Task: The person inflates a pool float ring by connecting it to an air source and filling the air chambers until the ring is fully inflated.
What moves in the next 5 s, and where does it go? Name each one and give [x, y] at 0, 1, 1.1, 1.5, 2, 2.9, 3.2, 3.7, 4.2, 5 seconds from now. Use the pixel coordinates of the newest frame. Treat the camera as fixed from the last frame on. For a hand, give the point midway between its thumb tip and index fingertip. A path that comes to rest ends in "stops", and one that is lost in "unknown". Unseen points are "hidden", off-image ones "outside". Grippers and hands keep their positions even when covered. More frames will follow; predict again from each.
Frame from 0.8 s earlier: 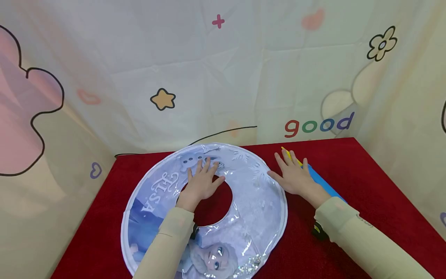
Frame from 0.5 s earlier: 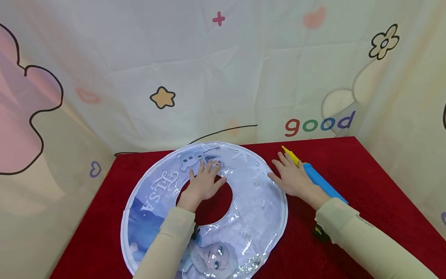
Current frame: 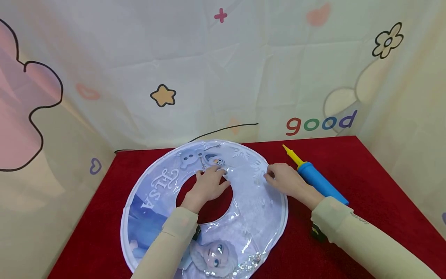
lavender Elsa pool float ring: [204, 209] [204, 208] [204, 208] [205, 208] [204, 208] [204, 209] [204, 209] [203, 210] [201, 210] [190, 210]
left hand: [230, 175] [241, 180] [241, 181] [241, 182] [247, 178] [257, 178] [259, 176] [258, 173] [255, 172] [246, 177]
right hand: [265, 175] [258, 181] [257, 181] [261, 178] [262, 179] [263, 178] [264, 178] [265, 175] [265, 178] [273, 182]

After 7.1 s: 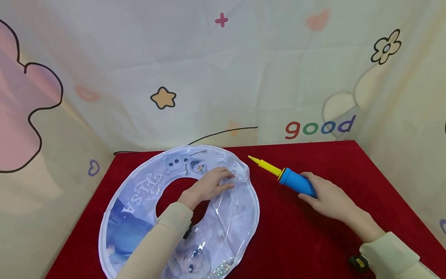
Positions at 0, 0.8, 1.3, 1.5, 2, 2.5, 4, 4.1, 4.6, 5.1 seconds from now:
lavender Elsa pool float ring: [180, 214] [180, 216] [179, 216] [178, 217] [177, 216] [176, 216] [174, 213] [173, 214] [166, 214] [159, 215]
blue hand pump with yellow nozzle: [297, 182] [290, 192] [291, 187] [289, 187] [286, 185] [284, 183] [277, 175] [274, 175] [268, 176] [267, 173]
left hand: [236, 179] [236, 181] [236, 181] [235, 181] [233, 179] [233, 178] [253, 172] [253, 172] [250, 173] [243, 171]
right hand: [297, 182] [292, 192] [294, 187] [292, 186] [288, 185] [287, 182] [278, 174] [276, 174] [268, 175] [271, 172]

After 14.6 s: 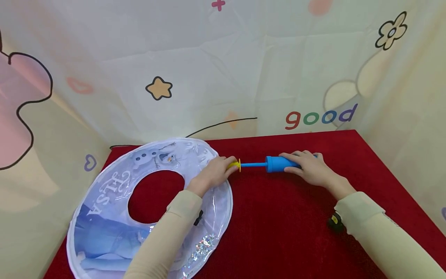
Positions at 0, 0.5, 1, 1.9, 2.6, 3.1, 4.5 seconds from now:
blue hand pump with yellow nozzle: [275, 164] [254, 162] [278, 160] [252, 162] [282, 160] [261, 161] [280, 161]
right hand: [281, 161] [257, 159] [286, 158] [256, 160] [289, 157] [265, 158] [286, 160]

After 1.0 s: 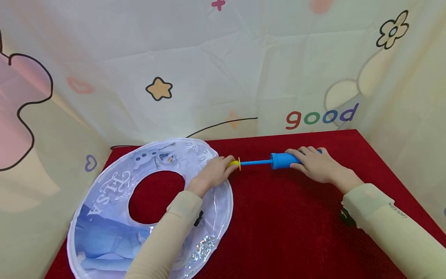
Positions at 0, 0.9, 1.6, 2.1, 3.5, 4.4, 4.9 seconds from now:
blue hand pump with yellow nozzle: [279, 160] [253, 162] [282, 160] [262, 161] [280, 162] [258, 165] [280, 161]
right hand: [287, 158] [256, 160] [290, 157] [265, 158] [287, 160] [262, 162] [287, 159]

